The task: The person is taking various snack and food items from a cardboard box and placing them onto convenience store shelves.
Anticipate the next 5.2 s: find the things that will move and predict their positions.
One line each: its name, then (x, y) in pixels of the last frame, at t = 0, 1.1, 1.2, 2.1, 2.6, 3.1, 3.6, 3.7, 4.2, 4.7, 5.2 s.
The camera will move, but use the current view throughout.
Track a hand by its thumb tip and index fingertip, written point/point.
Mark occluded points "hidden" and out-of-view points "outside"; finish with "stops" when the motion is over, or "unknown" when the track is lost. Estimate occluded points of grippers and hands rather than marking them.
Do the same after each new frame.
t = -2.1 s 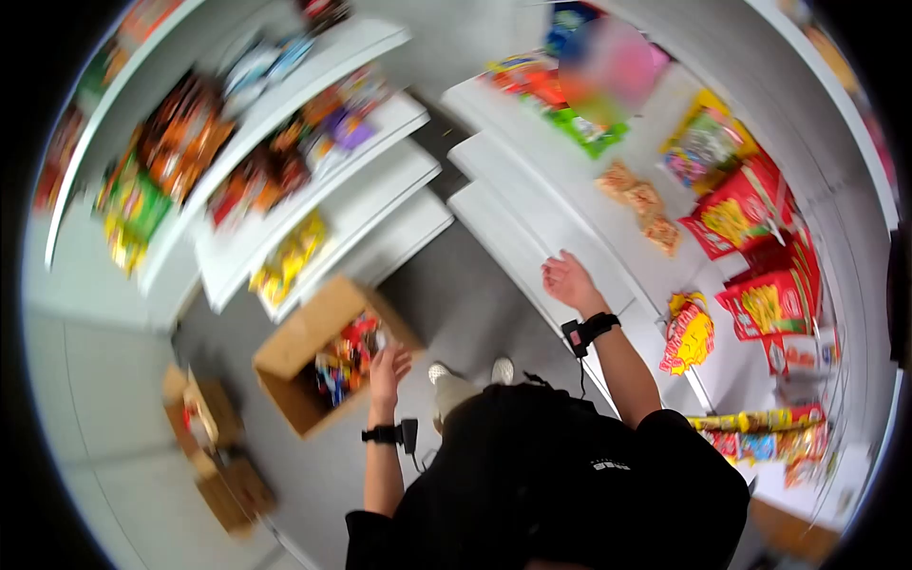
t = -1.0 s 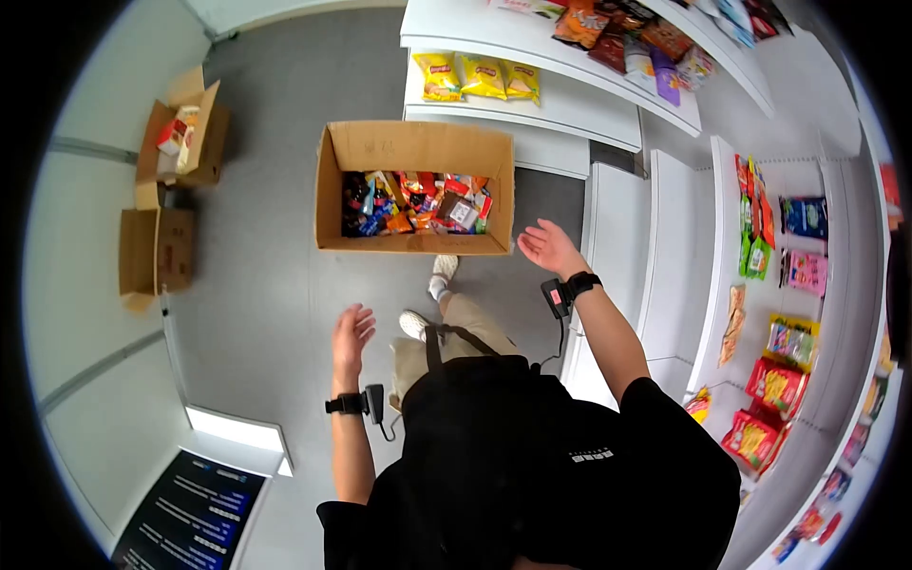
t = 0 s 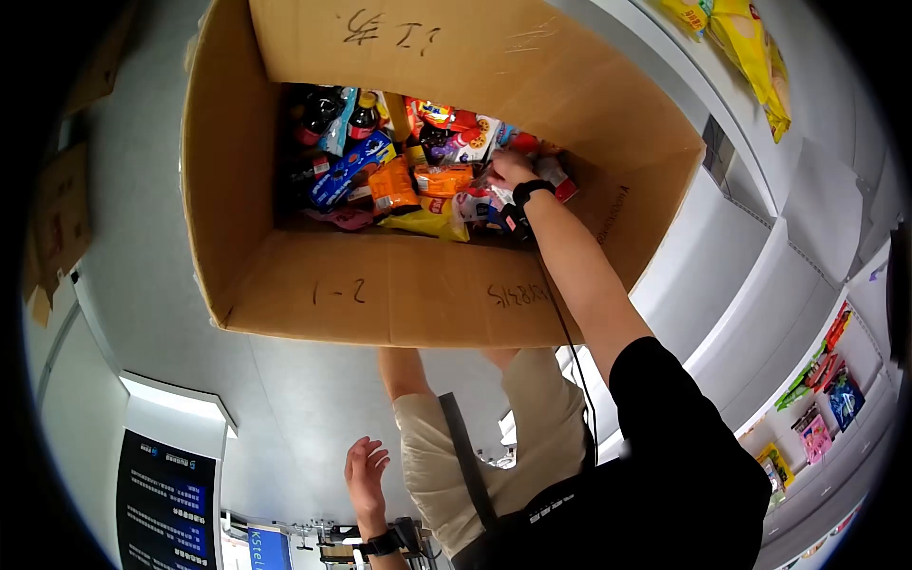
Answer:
red packet of brown snack sticks: (492, 161) hidden hidden outside (641, 562) (641, 561) (642, 560) (643, 559) (656, 548) (666, 533) (662, 541)

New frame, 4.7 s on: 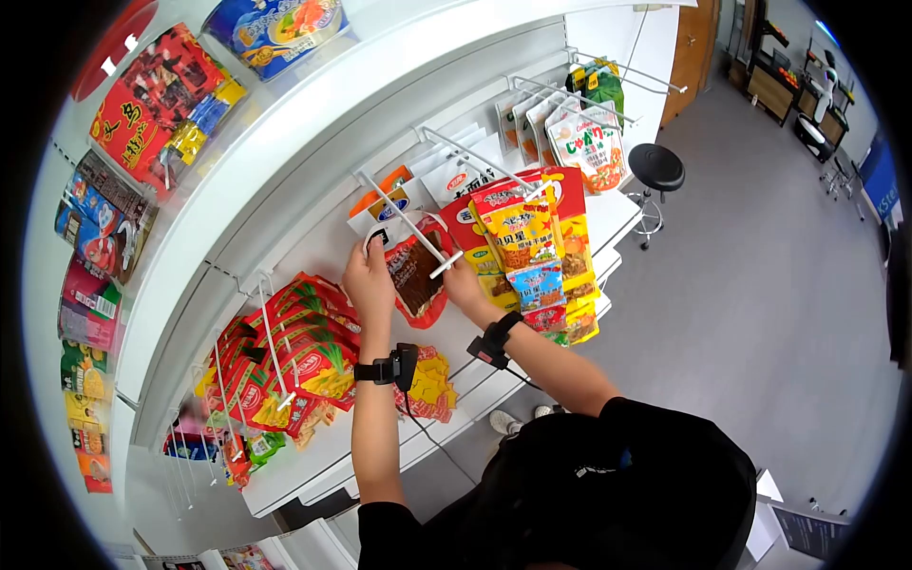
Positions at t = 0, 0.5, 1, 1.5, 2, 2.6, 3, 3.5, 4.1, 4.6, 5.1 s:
red packet of brown snack sticks: (413, 269) (421, 239) (411, 245) (415, 254) stops
left hand: (376, 240)/(375, 239) (382, 236)/(378, 235) (385, 260)/(372, 255) (413, 371)/(419, 367) (412, 538)/(418, 532) outside outside outside outside outside outside
right hand: (443, 251)/(445, 247) (450, 252)/(441, 261) (446, 269)/(443, 286) (456, 321)/(450, 342) (440, 421)/(438, 440) outside outside outside outside outside outside

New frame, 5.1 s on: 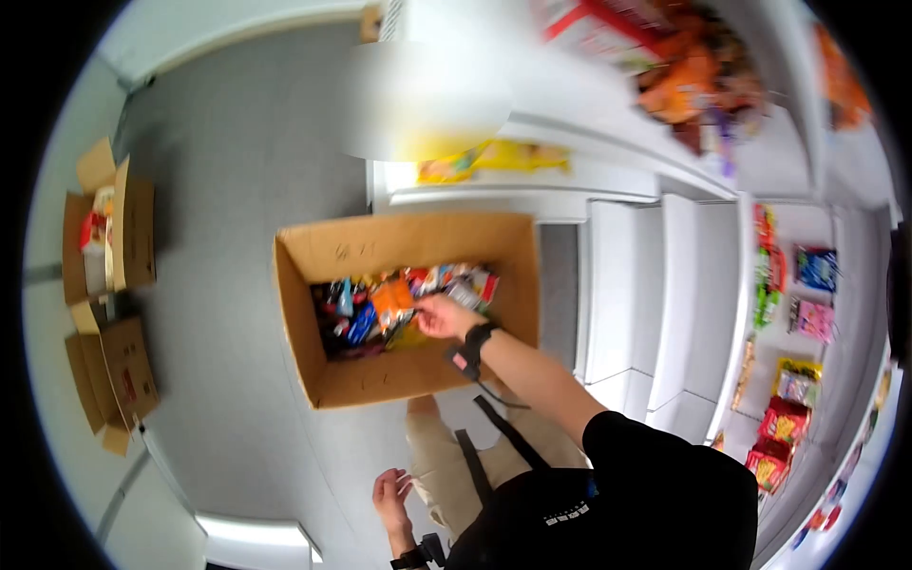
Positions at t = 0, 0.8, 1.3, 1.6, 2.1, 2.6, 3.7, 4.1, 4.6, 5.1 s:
small orange snack bag: (393, 299) (683, 478) (723, 476) (733, 469) (735, 447) (717, 438) (698, 114) (695, 116) (703, 118) (703, 120)
left hand: (389, 475)/(395, 470) (636, 478)/(676, 465) (689, 479)/(705, 461) (691, 473)/(699, 453) (690, 444)/(682, 427) (677, 460)/(680, 424) (684, 138)/(668, 115) (683, 139)/(658, 122) (691, 141)/(657, 121) (639, 248)/(582, 219)
right hand: (414, 303)/(418, 305) (702, 454)/(689, 462) (742, 439)/(737, 449) (753, 433)/(749, 444) (737, 452)/(728, 452) (709, 437)/(696, 427) (756, 312)/(744, 306) (758, 312)/(745, 305) (757, 316)/(745, 310) (740, 322)/(724, 315)

